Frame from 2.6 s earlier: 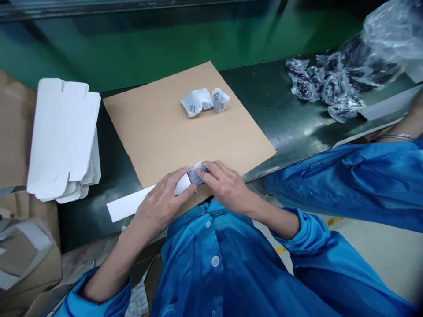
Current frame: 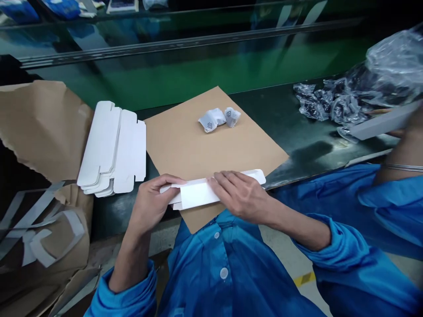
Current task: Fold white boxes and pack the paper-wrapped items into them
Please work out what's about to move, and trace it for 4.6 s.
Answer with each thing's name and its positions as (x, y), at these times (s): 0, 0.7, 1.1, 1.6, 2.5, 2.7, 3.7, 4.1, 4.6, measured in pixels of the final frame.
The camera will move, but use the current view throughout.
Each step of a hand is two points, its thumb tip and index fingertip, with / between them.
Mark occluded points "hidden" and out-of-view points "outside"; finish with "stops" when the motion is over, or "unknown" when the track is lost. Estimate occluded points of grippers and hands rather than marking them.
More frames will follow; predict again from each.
white paper box: (208, 190) (195, 209) (200, 209) (201, 208) (187, 181) (186, 183) (178, 185) (283, 147) (311, 138)
white paper box: (131, 153) (131, 153) (131, 153) (131, 153) (131, 153) (131, 153) (131, 153) (138, 144) (182, 155)
paper-wrapped item: (232, 116) (232, 116) (232, 116) (232, 116) (248, 137) (247, 141) hidden hidden hidden
left hand: (176, 186)/(177, 178) (201, 193)/(188, 174) (207, 194)/(195, 175) (208, 196)/(189, 164) (195, 200)/(197, 174) (205, 186)/(207, 168) (207, 188)/(216, 183) (165, 167)/(146, 150) (191, 190)/(191, 174)
right hand: (222, 187)/(209, 176) (203, 174)/(194, 168) (193, 178)/(195, 172) (198, 187)/(194, 181) (248, 144)/(250, 136) (247, 148)/(247, 139) (210, 187)/(201, 162) (292, 121)/(291, 106) (183, 160)/(180, 144)

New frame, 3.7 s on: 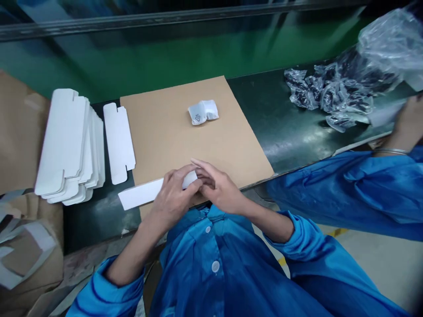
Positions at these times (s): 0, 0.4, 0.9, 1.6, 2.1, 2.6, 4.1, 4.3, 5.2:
white paper box: (159, 188) (274, 140) (304, 130) (304, 130) (304, 130) hidden hidden hidden hidden
white paper box: (119, 143) (116, 141) (164, 153) (194, 195) (200, 192) (169, 199) (180, 214) (181, 214) (161, 171)
left hand: (195, 187)/(205, 181) (149, 166)/(125, 147) (177, 191)/(175, 174) (161, 205)/(166, 189) (163, 192)/(167, 190) (186, 183)/(149, 161) (197, 196)/(167, 160) (198, 195)/(168, 159) (137, 160)/(122, 148)
right hand: (198, 185)/(187, 159) (284, 110)/(284, 94) (166, 158)/(162, 140) (201, 207)/(189, 174) (206, 195)/(196, 178) (182, 212)/(179, 175) (178, 181)/(179, 179) (182, 178)/(181, 179) (197, 118)/(192, 116)

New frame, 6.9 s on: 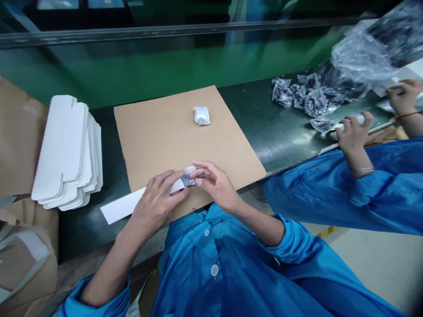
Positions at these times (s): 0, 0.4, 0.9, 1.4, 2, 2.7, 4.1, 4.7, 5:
white paper box: (144, 199) (135, 203) (149, 201) (262, 124) (272, 128) (272, 128) (272, 128) hidden hidden
white paper box: (60, 148) (60, 148) (60, 148) (52, 141) (123, 168) (193, 184) (179, 207) (181, 210) (181, 215)
white paper box: hidden hidden hidden hidden (143, 149) (129, 165) stops
paper-wrapped item: (188, 180) (178, 186) (182, 184) hidden hidden hidden hidden hidden hidden
left hand: (176, 193)/(189, 190) (176, 194)/(191, 189) (165, 203)/(158, 180) (109, 172)/(66, 145) (154, 194)/(146, 176) (162, 195)/(166, 185) (188, 197)/(178, 180) (193, 197)/(165, 174) (197, 200)/(163, 167)
right hand: (195, 182)/(192, 165) (187, 185)/(181, 161) (185, 186)/(177, 167) (269, 101)/(264, 89) (149, 160)/(146, 144) (201, 192)/(189, 170) (192, 163)/(190, 165) (180, 184)/(175, 178) (183, 192)/(172, 190)

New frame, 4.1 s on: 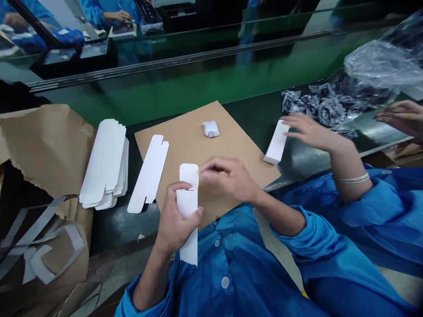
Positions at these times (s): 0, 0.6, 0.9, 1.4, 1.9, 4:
white paper box: (189, 214) (191, 216) (191, 220) (196, 194) (194, 195) (295, 131)
paper-wrapped item: (211, 129) (211, 129) (211, 129) (210, 129) (217, 160) hidden
left hand: (197, 204)/(189, 188) (202, 205)/(177, 182) (205, 208)/(176, 176) (171, 169)/(170, 164) (210, 208)/(214, 190) (157, 182)/(146, 171)
right hand: (200, 173)/(199, 174) (190, 191)/(186, 186) (192, 198)/(183, 196) (205, 132)/(209, 120) (229, 144)/(222, 144) (289, 97)/(285, 99)

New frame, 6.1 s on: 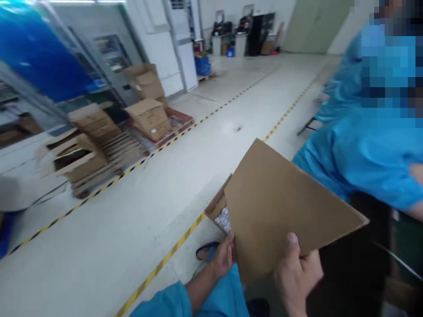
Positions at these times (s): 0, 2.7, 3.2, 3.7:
left hand: (231, 234)/(235, 235) (216, 182)/(216, 185) unknown
right hand: (284, 231)/(283, 235) (219, 206)/(221, 210) (260, 226)/(262, 230) (258, 223)/(261, 226)

